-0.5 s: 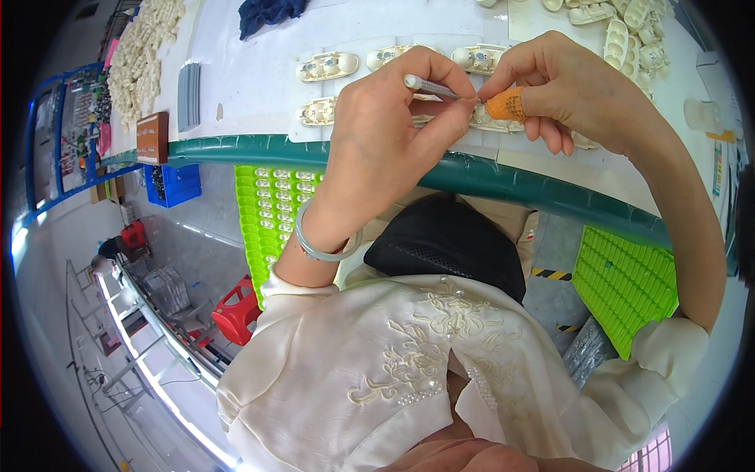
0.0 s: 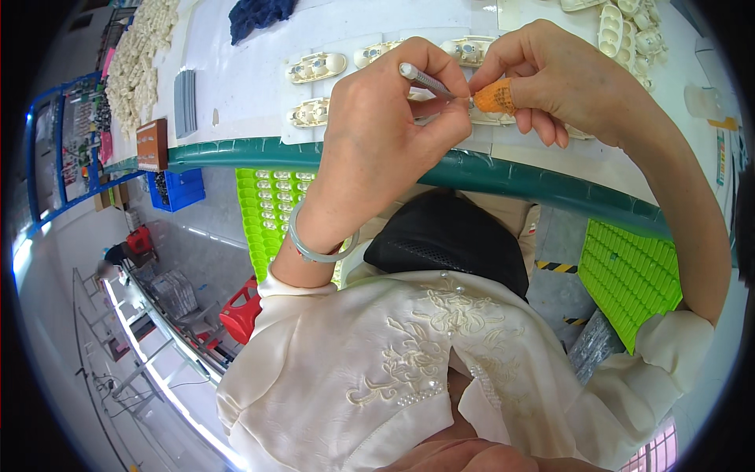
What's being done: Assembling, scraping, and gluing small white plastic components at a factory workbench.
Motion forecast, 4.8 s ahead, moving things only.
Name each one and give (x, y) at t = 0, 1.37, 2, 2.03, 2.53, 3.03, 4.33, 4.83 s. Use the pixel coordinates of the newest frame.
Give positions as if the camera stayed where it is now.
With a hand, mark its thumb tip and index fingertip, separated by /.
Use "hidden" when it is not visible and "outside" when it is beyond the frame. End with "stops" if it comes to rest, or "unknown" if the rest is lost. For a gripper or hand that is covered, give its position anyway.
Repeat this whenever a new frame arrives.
slim silver metal tool: (428, 81) (345, 95) (352, 74) (352, 73) (363, 78) (356, 86) (349, 90) (339, 95)
left hand: (461, 104)/(451, 87) (386, 105)/(373, 83) (387, 97)/(376, 85) (388, 96)/(376, 84) (397, 104)/(385, 85) (394, 105)/(385, 96) (375, 105)/(367, 94) (373, 107)/(365, 99)
right hand: (514, 96)/(483, 92) (496, 93)/(490, 97) (499, 99)/(495, 100) (499, 99)/(494, 100) (506, 98)/(493, 100) (442, 85)/(429, 82) (411, 93)/(426, 95) (407, 87)/(416, 90)

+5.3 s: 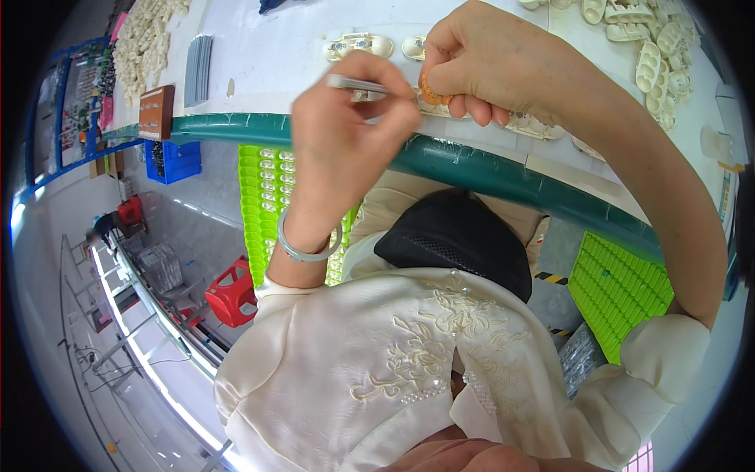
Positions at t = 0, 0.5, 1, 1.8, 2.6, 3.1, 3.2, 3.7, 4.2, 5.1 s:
slim silver metal tool: (363, 86) (303, 94) (315, 87) (298, 93) (300, 90) (298, 97) (302, 95) (290, 91) (287, 3) outside
left hand: (401, 97)/(394, 89) (348, 97)/(341, 85) (360, 100)/(352, 84) (341, 93)/(335, 83) (341, 94)/(333, 86) (341, 99)/(333, 89) (344, 98)/(335, 88) (339, 95)/(326, 88) (308, 0)/outside (360, 116)/(355, 102)
right hand: (436, 86)/(450, 99) (447, 91)/(454, 93) (458, 91)/(460, 96) (374, 90)/(384, 96) (382, 83)/(392, 88) (353, 81)/(366, 90) (355, 82)/(368, 91) (354, 78)/(367, 88) (368, 90)/(376, 93) (372, 86)/(379, 92)

